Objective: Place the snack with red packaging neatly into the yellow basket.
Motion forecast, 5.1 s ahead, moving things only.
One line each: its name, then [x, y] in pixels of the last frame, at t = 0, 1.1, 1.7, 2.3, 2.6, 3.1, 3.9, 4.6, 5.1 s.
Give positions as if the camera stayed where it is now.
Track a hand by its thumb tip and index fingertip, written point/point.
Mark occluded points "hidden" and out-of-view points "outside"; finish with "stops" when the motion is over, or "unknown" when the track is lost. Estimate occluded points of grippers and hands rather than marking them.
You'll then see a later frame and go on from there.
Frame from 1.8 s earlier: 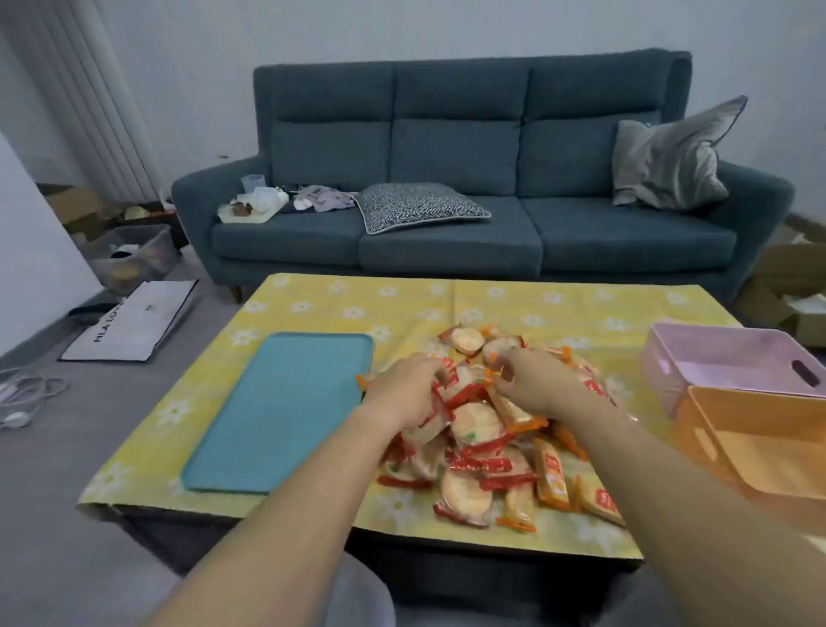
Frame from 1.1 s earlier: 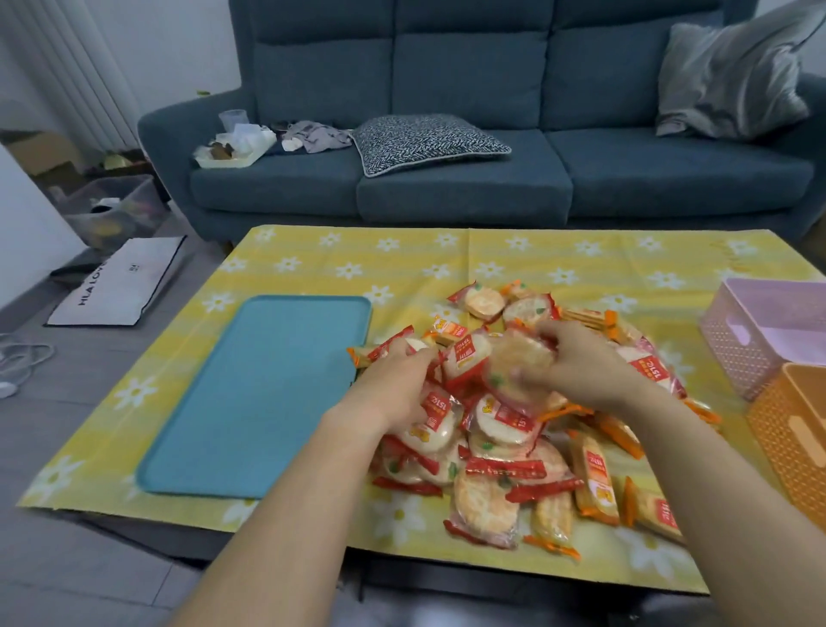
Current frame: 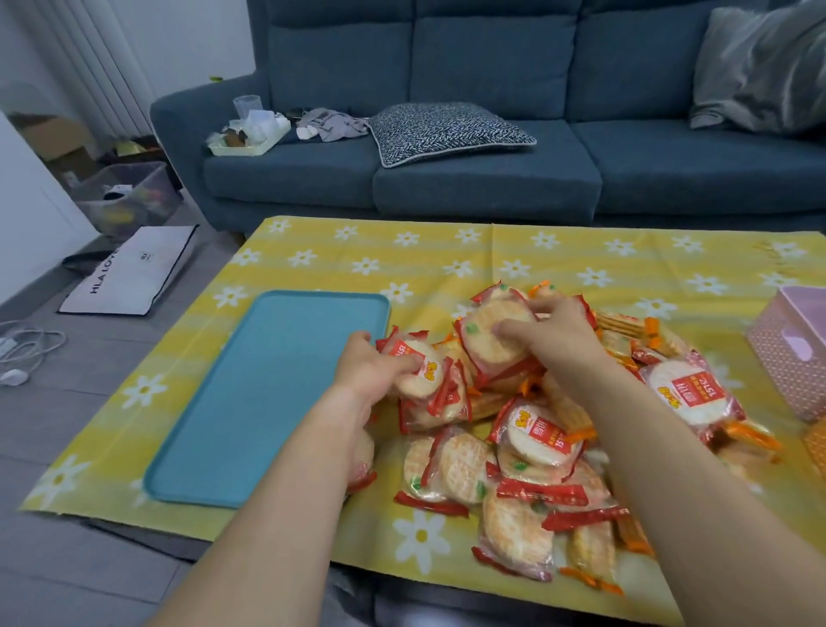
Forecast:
bunch of red-wrapped rice crackers: [418, 370] [449, 356] outside outside outside outside outside outside outside
bunch of red-wrapped rice crackers: [496, 336] [556, 379] outside outside outside outside outside outside outside
left hand: [423, 359]/[382, 341] [454, 334]/[423, 323] outside outside outside outside outside outside outside
right hand: [494, 327]/[514, 311] [553, 363]/[574, 354] outside outside outside outside outside outside outside

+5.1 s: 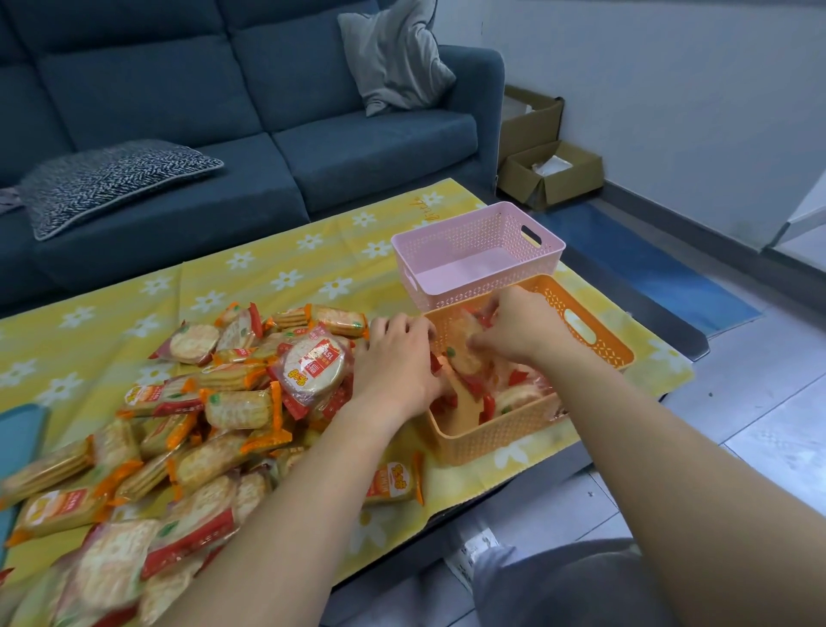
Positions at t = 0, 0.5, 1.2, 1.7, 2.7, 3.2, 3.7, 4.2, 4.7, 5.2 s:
bunch of red-wrapped rice crackers: [441, 383] [446, 382] [442, 372] [450, 379] [463, 374] [476, 367] [479, 368] [480, 364] [474, 355] [454, 355]
bunch of red-wrapped rice crackers: [497, 372] [506, 390] [504, 363] [490, 388] [481, 348] [525, 358] [516, 346] [496, 349] [490, 362] [481, 351]
left hand: [453, 370]/[433, 326] [458, 366]/[444, 330] [453, 369]/[440, 331] [457, 371]/[462, 319] [486, 370]/[465, 293] [479, 358]/[481, 325] [502, 364]/[475, 339] [483, 354]/[467, 330] [496, 358]/[474, 322] [333, 375]/[291, 318]
right hand: [472, 342]/[486, 328] [461, 361]/[461, 345] [510, 331]/[503, 319] [465, 343]/[468, 334] [472, 340]/[484, 329] [523, 333]/[502, 324] [522, 370]/[534, 333] [496, 358]/[509, 350] [506, 368]/[498, 354] [373, 333]/[349, 328]

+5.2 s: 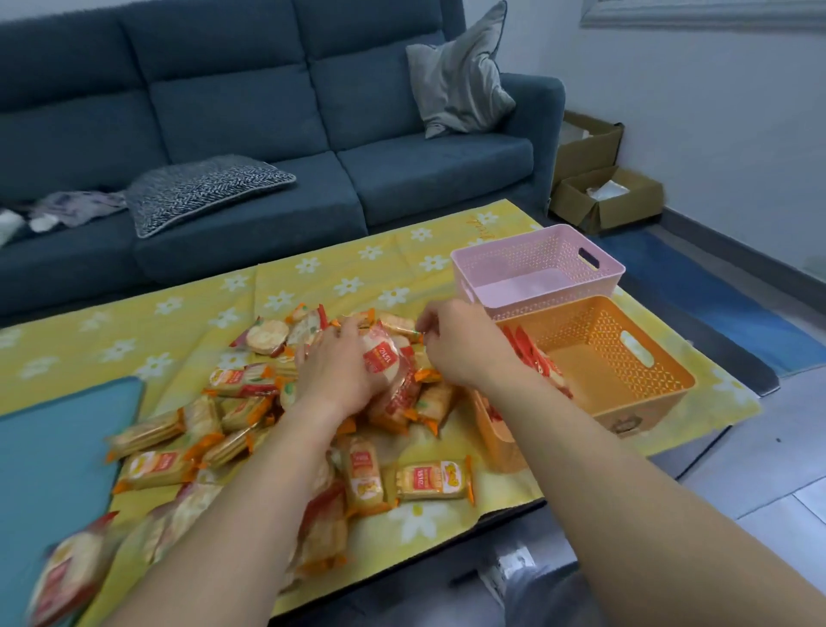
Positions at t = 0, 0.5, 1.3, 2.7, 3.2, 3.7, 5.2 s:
stack of red-wrapped rice crackers: [377, 357] [260, 388] [305, 332] [321, 355] [428, 286] [572, 359] [564, 386]
left hand: [397, 373]/[362, 318] [274, 379]/[268, 372] [315, 336]/[307, 315] [316, 348]/[324, 360] [424, 284]/[433, 285] [590, 355]/[558, 317] [556, 344]/[560, 319]
right hand: [438, 337]/[416, 331] [371, 366]/[400, 345] [345, 295]/[337, 291] [348, 330]/[335, 345] [459, 242]/[453, 245] [618, 318]/[605, 323] [591, 326]/[560, 300]

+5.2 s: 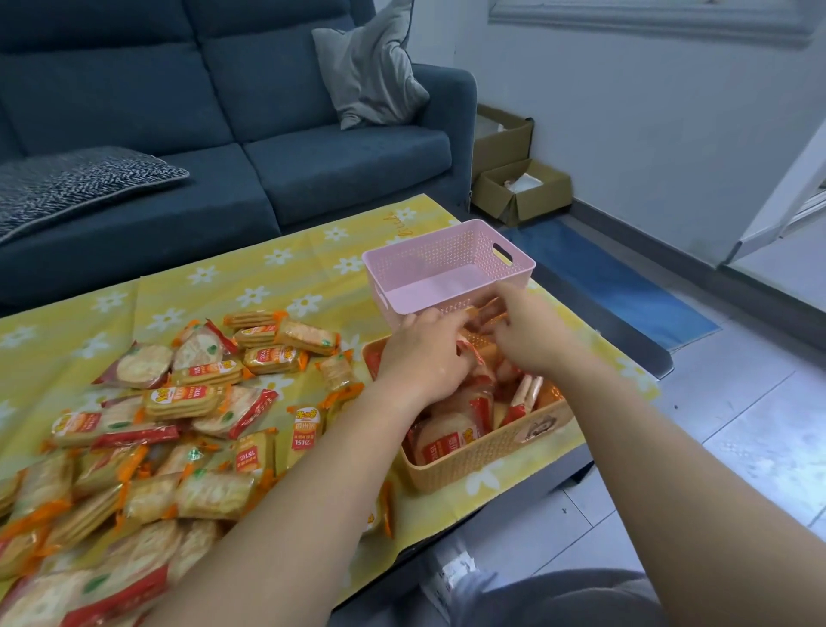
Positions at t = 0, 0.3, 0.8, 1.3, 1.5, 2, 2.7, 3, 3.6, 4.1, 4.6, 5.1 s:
stack of red-wrapped rice crackers: [480, 394] [484, 385] [481, 385] [478, 384] [488, 386] [502, 377] [492, 381] [494, 385] [501, 380] [492, 379] [465, 384] [465, 384]
left hand: [469, 350]/[473, 323] [475, 368]/[466, 335] [469, 344]/[464, 335] [464, 344]/[450, 333] [468, 346]/[453, 333] [491, 359]/[485, 334] [484, 363]/[482, 339] [486, 362]/[483, 338] [495, 361]/[483, 335] [496, 356]/[482, 335] [454, 401]/[429, 390] [404, 368]/[406, 366]
right hand: [503, 328]/[471, 303] [510, 370]/[504, 330] [516, 344]/[507, 326] [531, 310]/[497, 298] [524, 322]/[495, 325] [533, 315]/[519, 297] [526, 346]/[526, 342] [533, 347]/[532, 360] [521, 333]/[531, 319] [500, 325]/[517, 357] [480, 385]/[469, 382] [511, 371]/[497, 364]

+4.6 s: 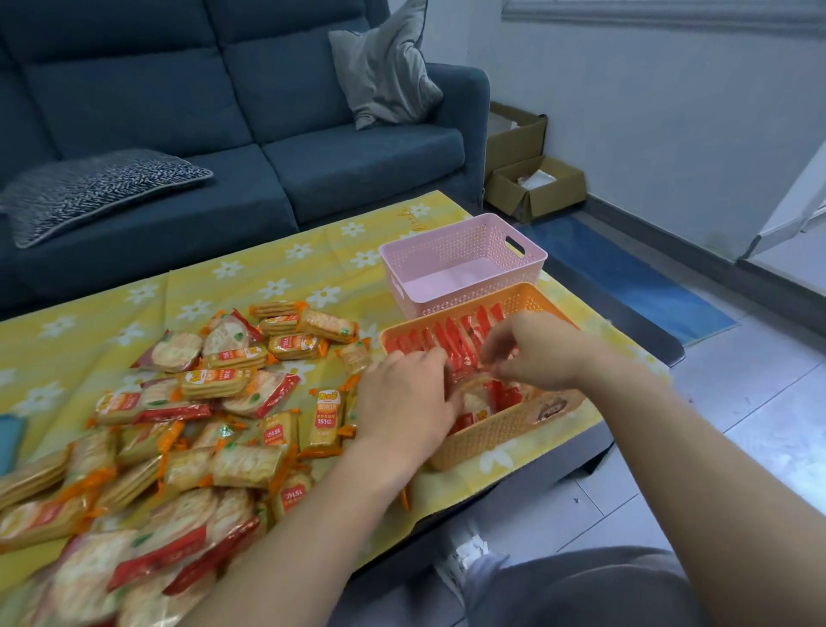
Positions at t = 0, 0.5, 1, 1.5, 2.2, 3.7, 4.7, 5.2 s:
handful of red-wrapped rice crackers: [88, 575] [88, 575] [88, 575] [88, 575] [88, 575] [88, 575] [97, 576] [36, 613]
handful of red-wrapped rice crackers: [178, 540] [178, 540] [178, 540] [178, 540] [178, 540] [178, 540] [196, 556] [180, 554]
left hand: [467, 381]/[444, 370] [420, 349]/[423, 347] [432, 362]/[426, 360] [425, 338]/[432, 344] [463, 395]/[453, 394] [407, 393]/[420, 385] [115, 559]/[77, 535] [46, 610]/[26, 585]
right hand: [493, 367]/[482, 365] [522, 355]/[509, 348] [520, 340]/[511, 339] [465, 385]/[486, 396] [507, 392]/[545, 388] [471, 368]/[474, 384] [211, 577]/[162, 517] [124, 533]/[135, 513]

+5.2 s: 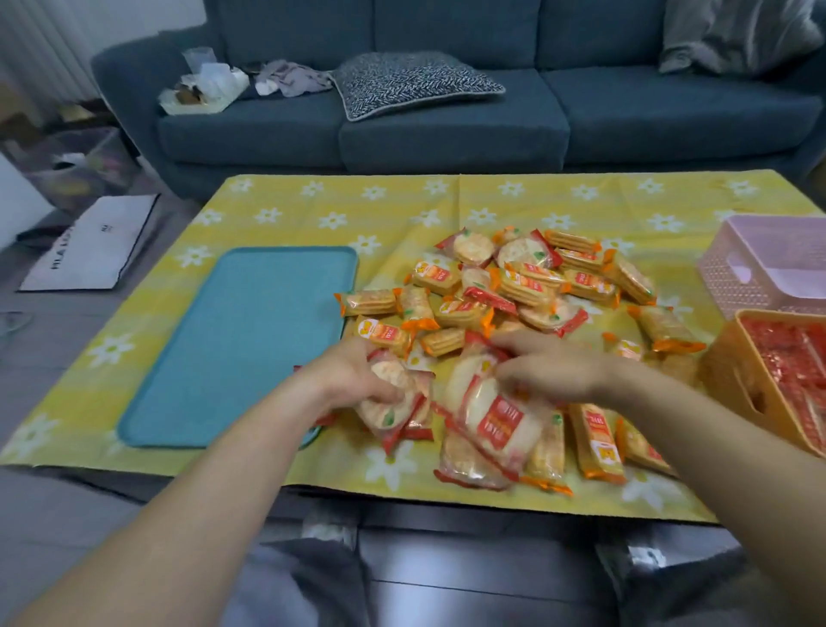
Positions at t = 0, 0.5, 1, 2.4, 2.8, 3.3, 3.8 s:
handful of red-wrapped rice crackers: [391, 398] [402, 402] [322, 394] outside outside outside outside
handful of red-wrapped rice crackers: [488, 414] [480, 439] [411, 372] outside outside outside outside
red-wrapped round rice cracker: [310, 390] [310, 390] [316, 408] hidden hidden hidden hidden
left hand: [402, 400]/[385, 376] [418, 396]/[374, 347] [348, 389]/[313, 380] outside/[814, 276] outside/[768, 278] outside outside
right hand: [492, 378]/[481, 366] [470, 412]/[478, 399] [426, 358]/[421, 350] outside outside outside outside

